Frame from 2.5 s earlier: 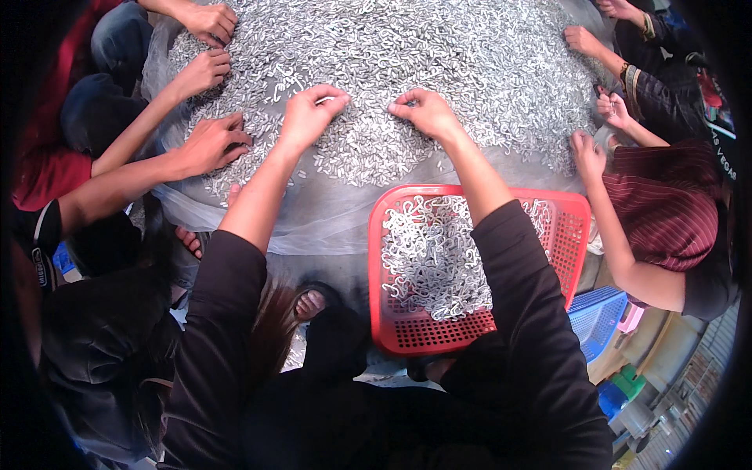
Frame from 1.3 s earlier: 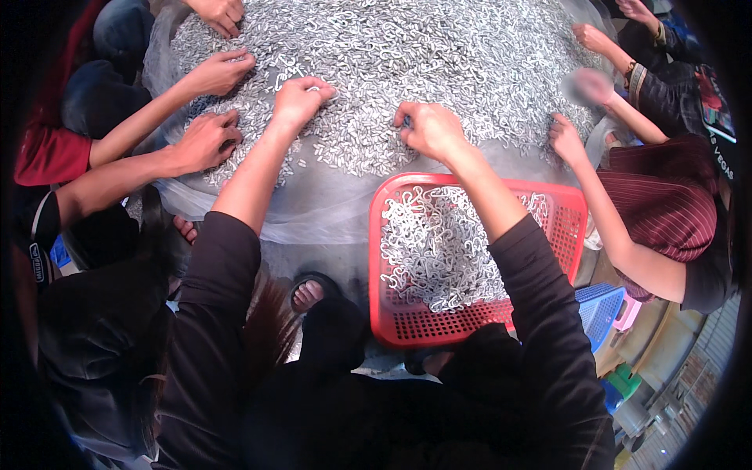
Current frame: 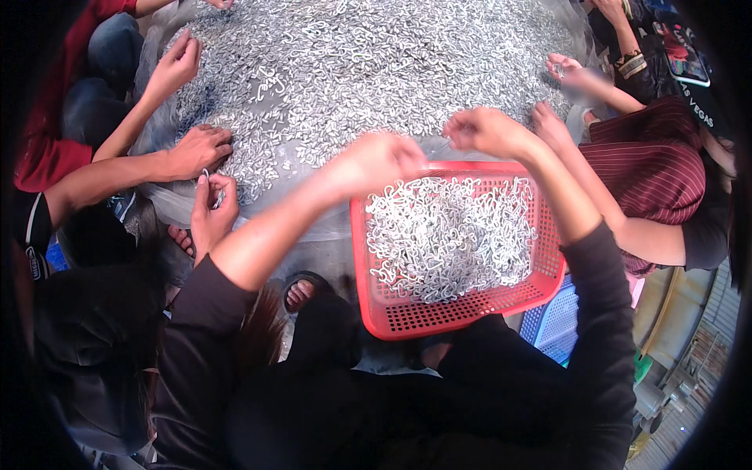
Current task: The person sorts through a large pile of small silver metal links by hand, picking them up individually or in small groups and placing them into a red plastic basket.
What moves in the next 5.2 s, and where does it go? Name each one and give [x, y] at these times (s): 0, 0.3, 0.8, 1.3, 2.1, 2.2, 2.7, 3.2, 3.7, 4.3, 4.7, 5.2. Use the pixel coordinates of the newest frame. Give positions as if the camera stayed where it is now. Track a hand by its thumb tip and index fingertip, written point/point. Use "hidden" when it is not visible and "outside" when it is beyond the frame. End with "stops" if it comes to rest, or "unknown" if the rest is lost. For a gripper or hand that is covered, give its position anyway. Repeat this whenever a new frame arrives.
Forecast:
small bunch of silver metal hooks: hidden hidden hidden [314, 108] [300, 120] [298, 121] [290, 128] [276, 125] [267, 127] [287, 120] [266, 124] [287, 154]
small bunch of silver metal hooks: hidden hidden hidden hidden hidden hidden [370, 105] [315, 96] [320, 125] [329, 120] [291, 135] [347, 113]
left hand: [411, 172]/[414, 166] [313, 117]/[315, 98] [294, 103]/[301, 91] [317, 98]/[317, 96] [280, 108]/[282, 117] [279, 117]/[281, 119] [304, 127]/[296, 127] [291, 121]/[281, 123] [275, 120]/[274, 123] [295, 118]/[286, 117] [269, 116]/[270, 131] [305, 158]/[299, 153]
right hand: [458, 149]/[448, 134] [406, 115]/[413, 87] [384, 97]/[379, 88] [350, 97]/[348, 92] [371, 117]/[378, 111] [372, 119]/[380, 112] [362, 83]/[357, 87] [310, 102]/[317, 95] [317, 139]/[324, 128] [314, 125]/[313, 127] [295, 158]/[300, 146] [341, 111]/[346, 116]

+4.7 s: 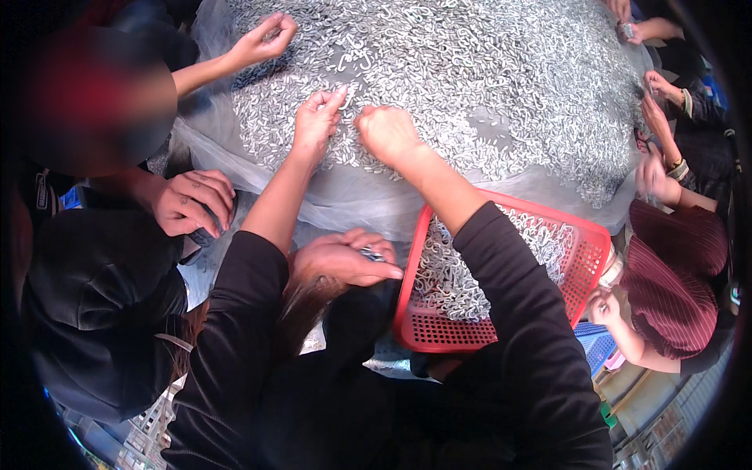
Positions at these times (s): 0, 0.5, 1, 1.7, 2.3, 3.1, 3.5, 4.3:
small bunch of silver metal hooks: [338, 99] [355, 137] [347, 129] [382, 145] [366, 140] [346, 160] [346, 157] hidden
small bunch of silver metal hooks: [362, 116] [442, 121] [428, 148] hidden hidden hidden hidden hidden
left hand: [345, 90]/[341, 107] [374, 147]/[368, 139] [364, 130]/[356, 126] [394, 161]/[396, 147] [374, 148]/[377, 137] [362, 162]/[355, 154] [359, 166]/[349, 162] [415, 73]/[409, 68]
right hand: [360, 142]/[368, 131] [438, 118]/[439, 123] [423, 154]/[424, 144] [459, 193]/[451, 179] [421, 167]/[414, 165] [401, 168]/[401, 164] [465, 152]/[467, 154] [426, 85]/[440, 85]

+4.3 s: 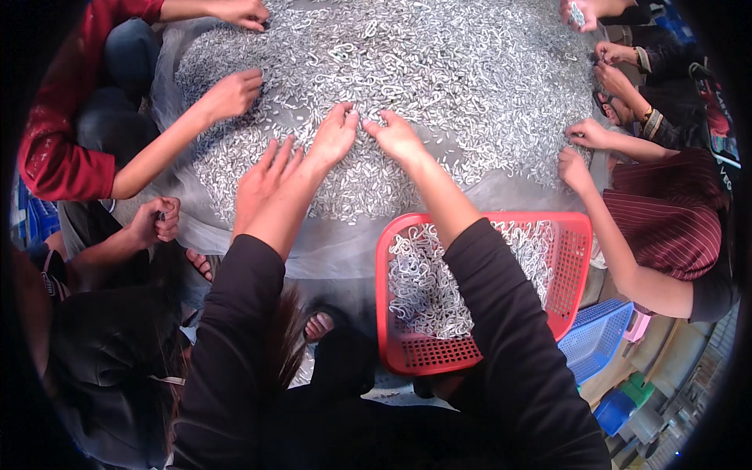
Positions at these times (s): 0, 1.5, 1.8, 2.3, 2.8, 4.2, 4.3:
small bunch of silver metal hooks: hidden [328, 135] [346, 112] [327, 126] hidden hidden hidden
left hand: [353, 111]/[350, 106] [335, 119]/[342, 119] [349, 113]/[340, 115] [322, 106]/[330, 106] [338, 140]/[345, 120] [315, 128]/[340, 110] [311, 127]/[333, 111]
right hand: [366, 119]/[383, 114] [415, 176]/[417, 169] [434, 150]/[439, 151] [439, 229]/[431, 222] [370, 119]/[374, 125] [417, 137]/[395, 122] [419, 137]/[398, 122]

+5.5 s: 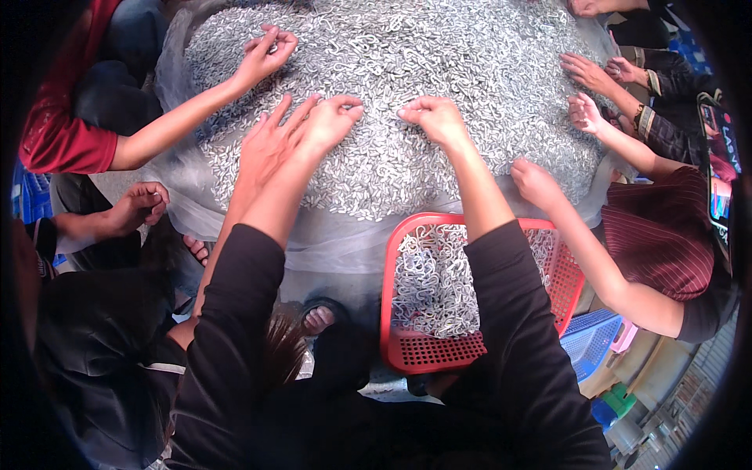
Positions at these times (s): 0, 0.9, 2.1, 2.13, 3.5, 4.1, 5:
small bunch of silver metal hooks: hidden [432, 130] [433, 153] [430, 161] hidden hidden hidden
small bunch of silver metal hooks: hidden hidden hidden hidden hidden [343, 141] [396, 153]
left hand: [359, 110]/[355, 105] [375, 117]/[378, 110] [335, 150]/[334, 148] [338, 153]/[338, 150] [404, 227]/[410, 218] [342, 138]/[339, 130] [399, 155]/[395, 155]
right hand: [400, 115]/[406, 114] [435, 115]/[430, 119] [424, 134]/[421, 130] [414, 143]/[413, 140] [483, 239]/[473, 233] [433, 158]/[438, 149] [426, 159]/[431, 144]

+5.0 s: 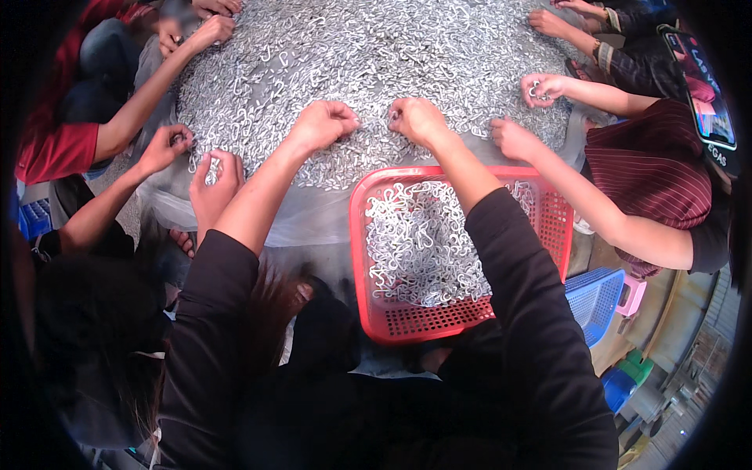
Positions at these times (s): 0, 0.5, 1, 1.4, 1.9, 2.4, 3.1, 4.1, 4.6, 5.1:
left hand: [357, 123]/[355, 125] [369, 131]/[371, 118] [384, 157]/[386, 152] [306, 154]/[304, 149] [307, 178]/[300, 128] [344, 112]/[326, 88] [333, 125]/[321, 104] [317, 154]/[323, 126] [288, 94]/[286, 81] [349, 102]/[358, 91]
right hand: [390, 128]/[393, 114] [426, 105]/[425, 105] [453, 153]/[447, 145] [447, 139]/[453, 133] [426, 148]/[417, 107] [367, 85]/[363, 87] [368, 93]/[365, 96] [366, 92]/[378, 68] [345, 123]/[337, 104] [382, 96]/[354, 83]

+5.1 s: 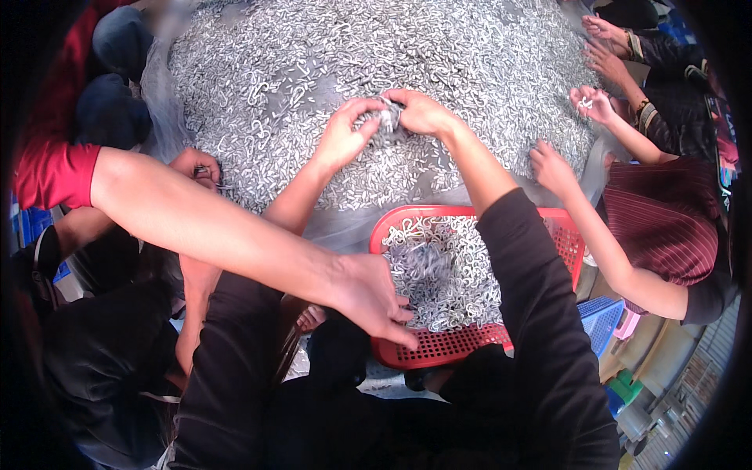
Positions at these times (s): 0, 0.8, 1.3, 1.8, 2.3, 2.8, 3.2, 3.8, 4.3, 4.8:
small bunch of silver metal hooks: hidden hidden [402, 129] [404, 136] [346, 144] [335, 157] [369, 188] hidden hidden hidden
small bunch of silver metal hooks: hidden hidden [429, 125] [420, 156] [441, 158] [420, 156] [440, 218] hidden hidden hidden
left hand: [372, 123]/[383, 112] [350, 141]/[350, 134] [408, 137]/[402, 128] [408, 141]/[397, 131] [347, 128]/[362, 130] [345, 156]/[327, 154] [391, 204]/[387, 199] [396, 168]/[396, 159] [326, 91]/[329, 83] [356, 95]/[364, 86]
right hand: [407, 118]/[377, 99] [423, 108]/[418, 101] [422, 122]/[429, 124] [418, 153]/[425, 156] [446, 158]/[439, 149] [416, 166]/[420, 163] [455, 227]/[449, 220] [430, 168]/[427, 165] [438, 120]/[426, 106] [396, 102]/[387, 83]

